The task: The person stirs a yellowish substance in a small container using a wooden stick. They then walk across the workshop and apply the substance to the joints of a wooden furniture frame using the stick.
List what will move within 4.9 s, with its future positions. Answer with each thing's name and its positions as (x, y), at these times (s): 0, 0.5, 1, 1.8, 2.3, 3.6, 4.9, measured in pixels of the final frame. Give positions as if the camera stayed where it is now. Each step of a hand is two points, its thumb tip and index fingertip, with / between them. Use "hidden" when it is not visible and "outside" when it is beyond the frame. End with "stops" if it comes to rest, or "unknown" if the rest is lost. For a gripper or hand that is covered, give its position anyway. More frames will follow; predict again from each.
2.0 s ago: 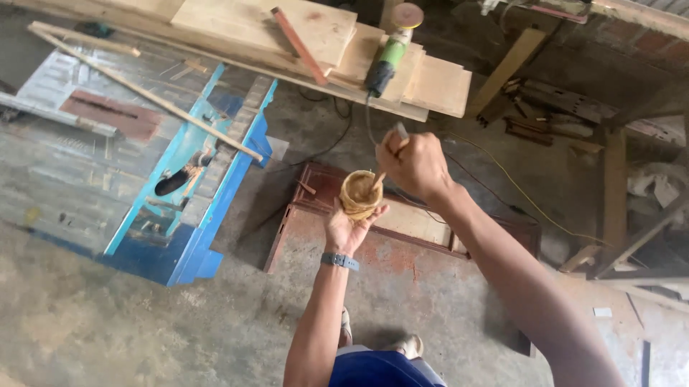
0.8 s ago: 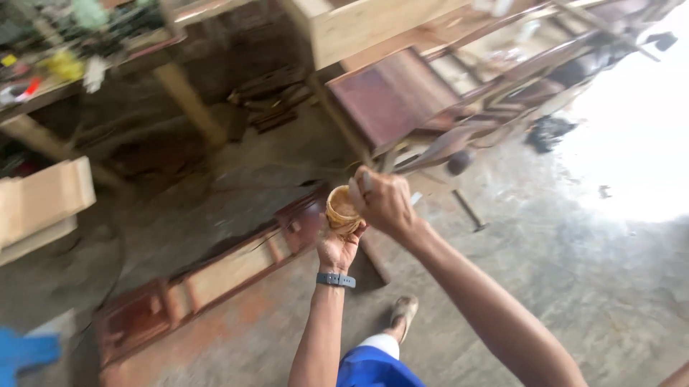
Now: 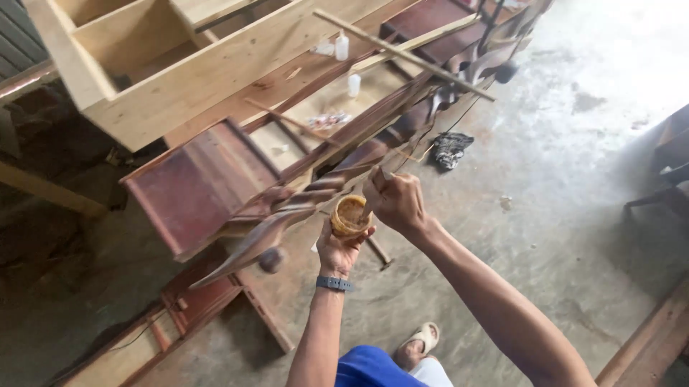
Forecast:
small yellowish jar of wood filler: (351, 217) (442, 170) (472, 89) (473, 78) (464, 79) (467, 88) (477, 90)
wooden stirring stick: (376, 190) (485, 129) (536, 18) outside outside (515, 5) (525, 10)
left hand: (328, 215)/(346, 207) (419, 165)/(432, 159) (452, 87)/(461, 82) (460, 74)/(461, 69) (452, 80)/(455, 72) (450, 86)/(452, 82) (461, 91)/(465, 83)
right hand: (365, 186)/(381, 198) (472, 118)/(486, 127) outside/(531, 23) outside/(540, 2) outside/(532, 3) (505, 5)/(506, 15) (516, 10)/(526, 24)

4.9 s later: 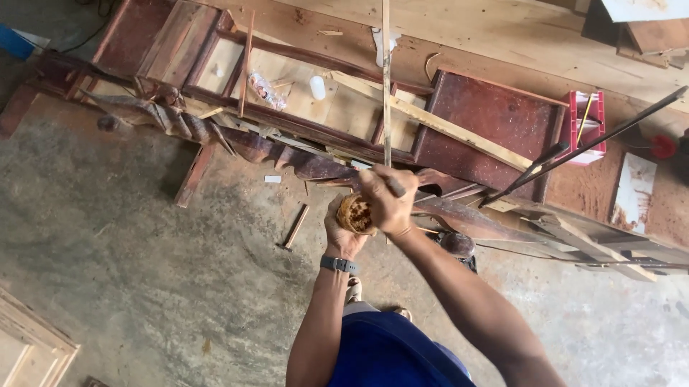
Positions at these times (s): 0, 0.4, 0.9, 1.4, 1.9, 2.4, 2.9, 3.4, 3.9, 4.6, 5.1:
small yellowish jar of wood filler: (356, 214) (355, 221) (337, 213) (354, 215) (342, 208) (326, 214) (317, 224) (317, 223) (296, 221) (295, 212) (297, 205)
wooden stirring stick: (382, 193) (388, 199) (388, 202) (392, 195) (380, 216) (357, 222) (358, 228) (359, 214) (352, 238) (346, 228) (340, 233)
left hand: (341, 196)/(356, 196) (336, 200)/(349, 200) (317, 193)/(330, 194) (330, 197)/(351, 197) (322, 195)/(339, 193) (300, 201)/(311, 201) (291, 208)/(304, 210) (287, 204)/(309, 207) (268, 205)/(288, 196) (276, 190)/(282, 188) (277, 184)/(288, 182)
right hand: (362, 179)/(368, 206) (366, 187)/(377, 214) (381, 189)/(391, 215) (382, 178)/(384, 206) (372, 202)/(374, 225) (350, 219)/(363, 239) (346, 225)/(358, 244) (354, 211)/(355, 229) (397, 238)/(348, 238) (354, 233)/(340, 223) (353, 234)/(337, 225)

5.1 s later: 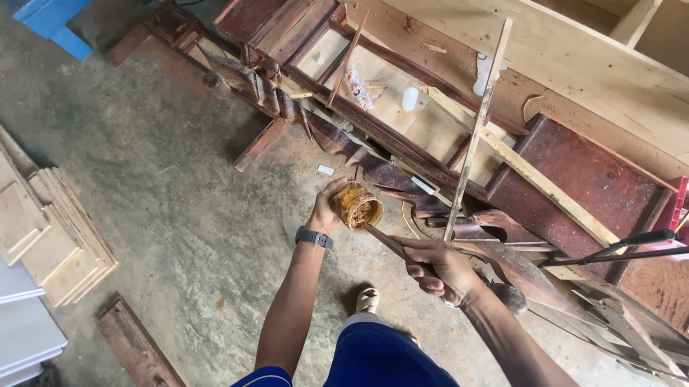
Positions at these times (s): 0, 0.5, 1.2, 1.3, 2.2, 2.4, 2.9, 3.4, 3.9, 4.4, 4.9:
small yellowish jar of wood filler: (356, 205) (348, 195) (327, 186) (327, 187) (302, 162) (284, 144) (268, 116) (266, 111) (260, 108) (243, 99) (237, 101)
wooden stirring stick: (395, 247) (392, 228) (365, 203) (361, 204) (344, 179) (323, 161) (291, 135) (277, 112) (269, 101) (254, 89) (232, 70)
left hand: (345, 180)/(355, 181) (329, 170)/(352, 175) (316, 159)/(324, 164) (315, 163)/(322, 166) (285, 144)/(303, 154) (263, 125)/(283, 137) (248, 100)/(269, 114) (250, 95)/(264, 102) (250, 86)/(256, 90) (228, 80)/(239, 87) (226, 81)/(235, 85)
right hand: (408, 252)/(393, 238) (405, 243)/(396, 222) (374, 219)/(363, 203) (367, 217)/(357, 203) (355, 178)/(340, 176) (334, 162)/(323, 158) (296, 139)/(298, 135) (282, 121)/(279, 113) (273, 114)/(277, 112) (258, 84)/(261, 90) (227, 67)/(230, 71)

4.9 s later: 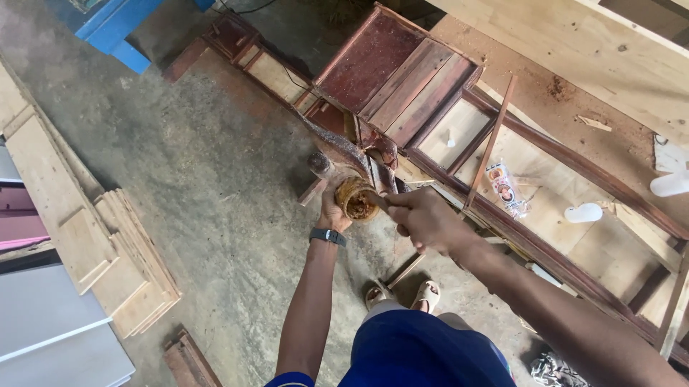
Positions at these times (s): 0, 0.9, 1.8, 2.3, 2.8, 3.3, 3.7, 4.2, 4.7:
small yellowish jar of wood filler: (357, 199) (359, 198) (361, 212) (356, 214) (370, 208) (370, 204) (372, 210) (363, 211) (365, 215)
wooden stirring stick: (392, 210) (397, 207) (401, 221) (396, 240) (417, 232) (415, 224) (416, 224) (415, 227) (410, 241)
left hand: (345, 176)/(355, 178) (348, 171)/(356, 188) (344, 189)/(354, 200) (345, 190)/(351, 193) (353, 186)/(364, 196) (352, 190)/(368, 200) (353, 188)/(369, 194) (344, 184)/(357, 181) (351, 188)/(359, 187)
right hand: (390, 213)/(383, 203) (419, 231)/(402, 207) (410, 236)/(397, 220) (404, 245)/(392, 239) (422, 230)/(410, 227) (427, 229)/(417, 223) (428, 241)/(416, 227) (428, 242)/(420, 232) (423, 248)/(409, 237)

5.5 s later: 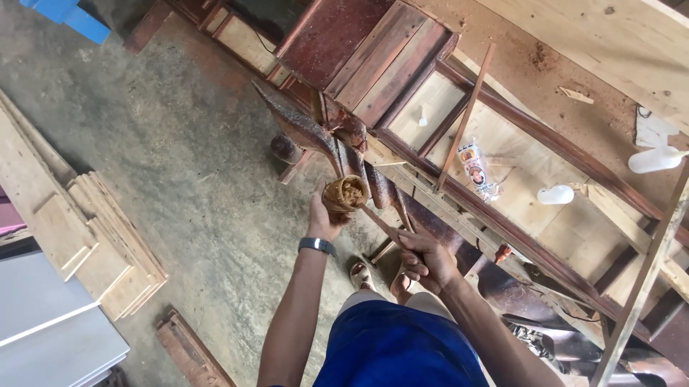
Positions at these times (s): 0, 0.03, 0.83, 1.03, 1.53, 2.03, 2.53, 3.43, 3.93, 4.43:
small yellowish jar of wood filler: (346, 196) (346, 194) (355, 177) (354, 182) (362, 184) (354, 172) (328, 169) (291, 203) (294, 211) (299, 256)
wooden stirring stick: (390, 231) (390, 230) (403, 200) (400, 196) (404, 202) (406, 190) (394, 183) (379, 157) (386, 162) (417, 162)
left hand: (321, 176)/(343, 191) (320, 175)/(344, 190) (324, 169)/(348, 176) (328, 165)/(340, 174) (355, 153)/(359, 159) (336, 151)/(353, 162) (304, 157)/(322, 169) (269, 194)/(289, 205) (272, 202)/(290, 213) (277, 251)/(299, 247)
right hand: (402, 240)/(393, 229) (403, 238)/(395, 228) (414, 216)/(410, 200) (416, 220)/(410, 205) (421, 205)/(409, 203) (422, 196)/(406, 190) (406, 199)/(403, 188) (371, 156)/(372, 160) (387, 158)/(388, 163) (432, 155)/(438, 163)

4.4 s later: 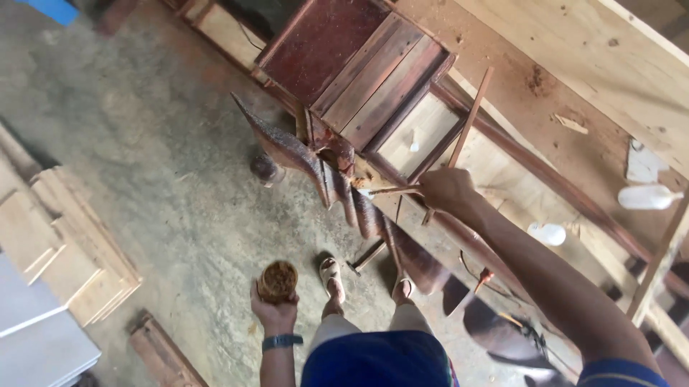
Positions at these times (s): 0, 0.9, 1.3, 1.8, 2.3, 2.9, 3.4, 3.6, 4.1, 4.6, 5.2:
small yellowish jar of wood filler: (278, 283) (318, 338) (324, 332) (326, 340) (329, 331) (330, 344) (330, 341) (332, 340) (329, 323) (327, 260) (310, 303)
wooden stirring stick: (407, 190) (350, 144) (383, 148) (359, 146) (385, 150) (375, 150) (397, 173) (383, 166) (388, 165) (412, 193) (379, 162)
left hand: (254, 279)/(278, 272) (296, 345)/(317, 334) (301, 337)/(324, 325) (304, 346)/(324, 335) (306, 338)/(324, 327) (305, 345)/(328, 321) (305, 343)/(330, 318) (306, 340)/(329, 317) (301, 326)/(325, 302) (296, 260)/(315, 247) (282, 309)/(308, 295)
right hand: (422, 185)/(428, 192) (338, 146)/(356, 145) (372, 134)/(389, 141) (357, 136)/(372, 135) (386, 128)/(397, 140) (378, 141)/(380, 152) (403, 163)/(408, 176) (397, 159)/(394, 170) (391, 155)/(393, 167) (431, 212)/(428, 206) (382, 167)/(382, 168)

